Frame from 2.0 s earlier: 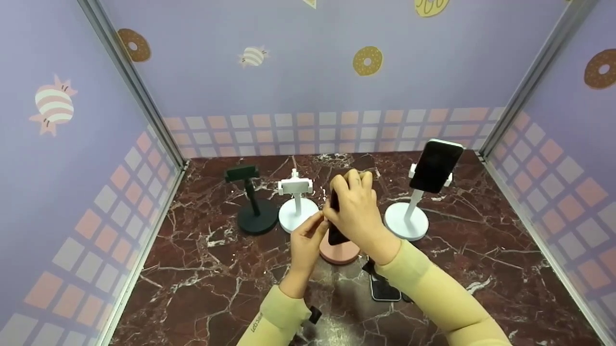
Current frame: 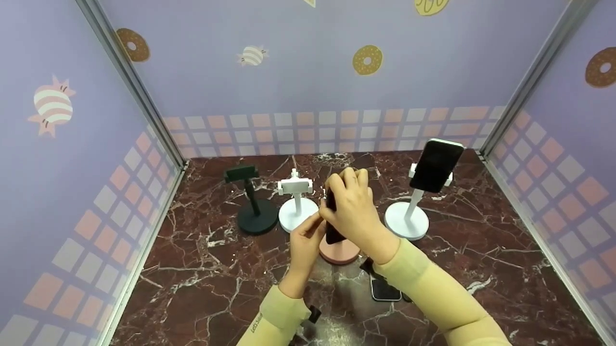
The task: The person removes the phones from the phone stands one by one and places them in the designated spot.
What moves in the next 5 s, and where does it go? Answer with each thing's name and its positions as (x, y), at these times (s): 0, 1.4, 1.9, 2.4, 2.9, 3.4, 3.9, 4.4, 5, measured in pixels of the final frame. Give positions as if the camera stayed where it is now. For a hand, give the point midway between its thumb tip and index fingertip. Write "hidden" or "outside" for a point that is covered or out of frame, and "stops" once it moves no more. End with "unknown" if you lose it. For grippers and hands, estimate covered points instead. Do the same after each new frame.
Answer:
dark phone with reddish edge: (341, 211) (342, 204) (343, 201) (345, 199) (348, 196) (353, 196) (361, 197) (369, 200) (376, 205)
right hand: (324, 189) (326, 181) (328, 178) (332, 176) (336, 172) (340, 171) (350, 171) (356, 175) (364, 180)

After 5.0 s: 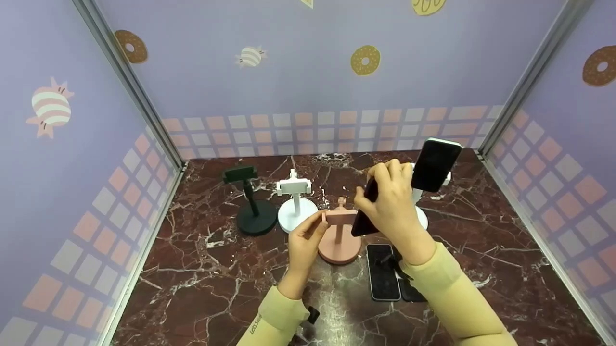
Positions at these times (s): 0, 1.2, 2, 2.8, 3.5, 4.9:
dark phone with reddish edge: (374, 205) (391, 218) (407, 230) (424, 241) (440, 249) (447, 268)
pink phone stand: (339, 235) (339, 235) (340, 234) (340, 234) (340, 234) (340, 204)
left hand: (322, 213) (325, 216) (332, 211) (338, 215) (336, 212) (336, 187)
right hand: (362, 180) (381, 194) (395, 206) (415, 217) (429, 220) (430, 241)

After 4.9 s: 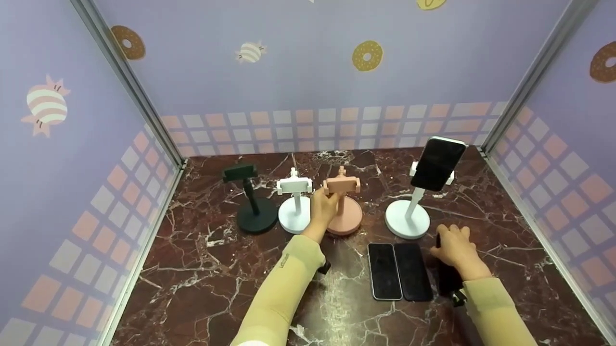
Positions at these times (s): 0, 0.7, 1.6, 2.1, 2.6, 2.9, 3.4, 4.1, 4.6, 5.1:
left hand: (338, 185) (338, 185) (338, 184) (338, 184) (338, 183) (338, 184) (338, 186) (339, 187) (336, 190) (349, 201)
right hand: (432, 240) (425, 239) (419, 241) (419, 241) (420, 241) (420, 241) (420, 241) (420, 241) (420, 240) (426, 232)

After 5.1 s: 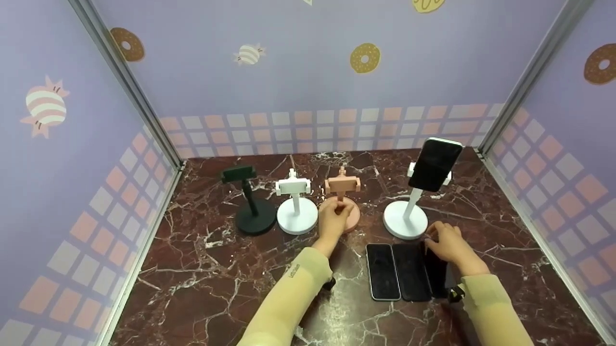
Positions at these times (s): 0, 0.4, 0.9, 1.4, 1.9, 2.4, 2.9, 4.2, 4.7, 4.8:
tall white phone stand: (412, 201) (412, 201) (412, 201) (412, 201) (412, 201) (412, 200) (410, 198) (389, 224) (356, 235) (351, 237)
phone with pale green edge: (435, 164) (435, 164) (435, 164) (435, 164) (435, 164) (434, 165) (434, 162) (413, 182) (373, 197) (368, 199)
left hand: (347, 201) (370, 196) (392, 178) (403, 165) (410, 162) (410, 163) (409, 161) (385, 184) (348, 200) (343, 202)
right hand: (424, 233) (432, 208) (435, 185) (436, 175) (439, 172) (439, 172) (437, 169) (418, 190) (380, 202) (375, 203)

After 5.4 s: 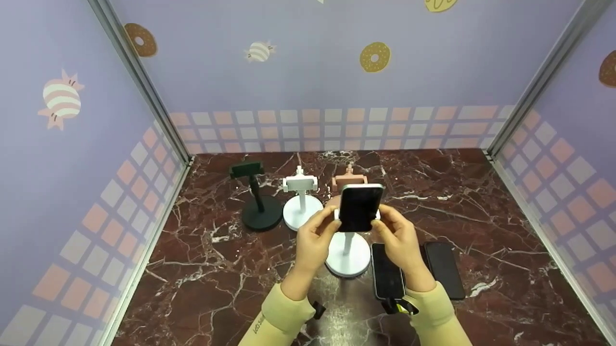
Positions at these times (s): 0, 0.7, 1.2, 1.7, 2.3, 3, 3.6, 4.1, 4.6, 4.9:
right hand: (367, 209) (367, 210) (368, 211) (371, 203) (359, 186) (327, 195) (332, 189) (338, 187) (343, 185) (343, 183)

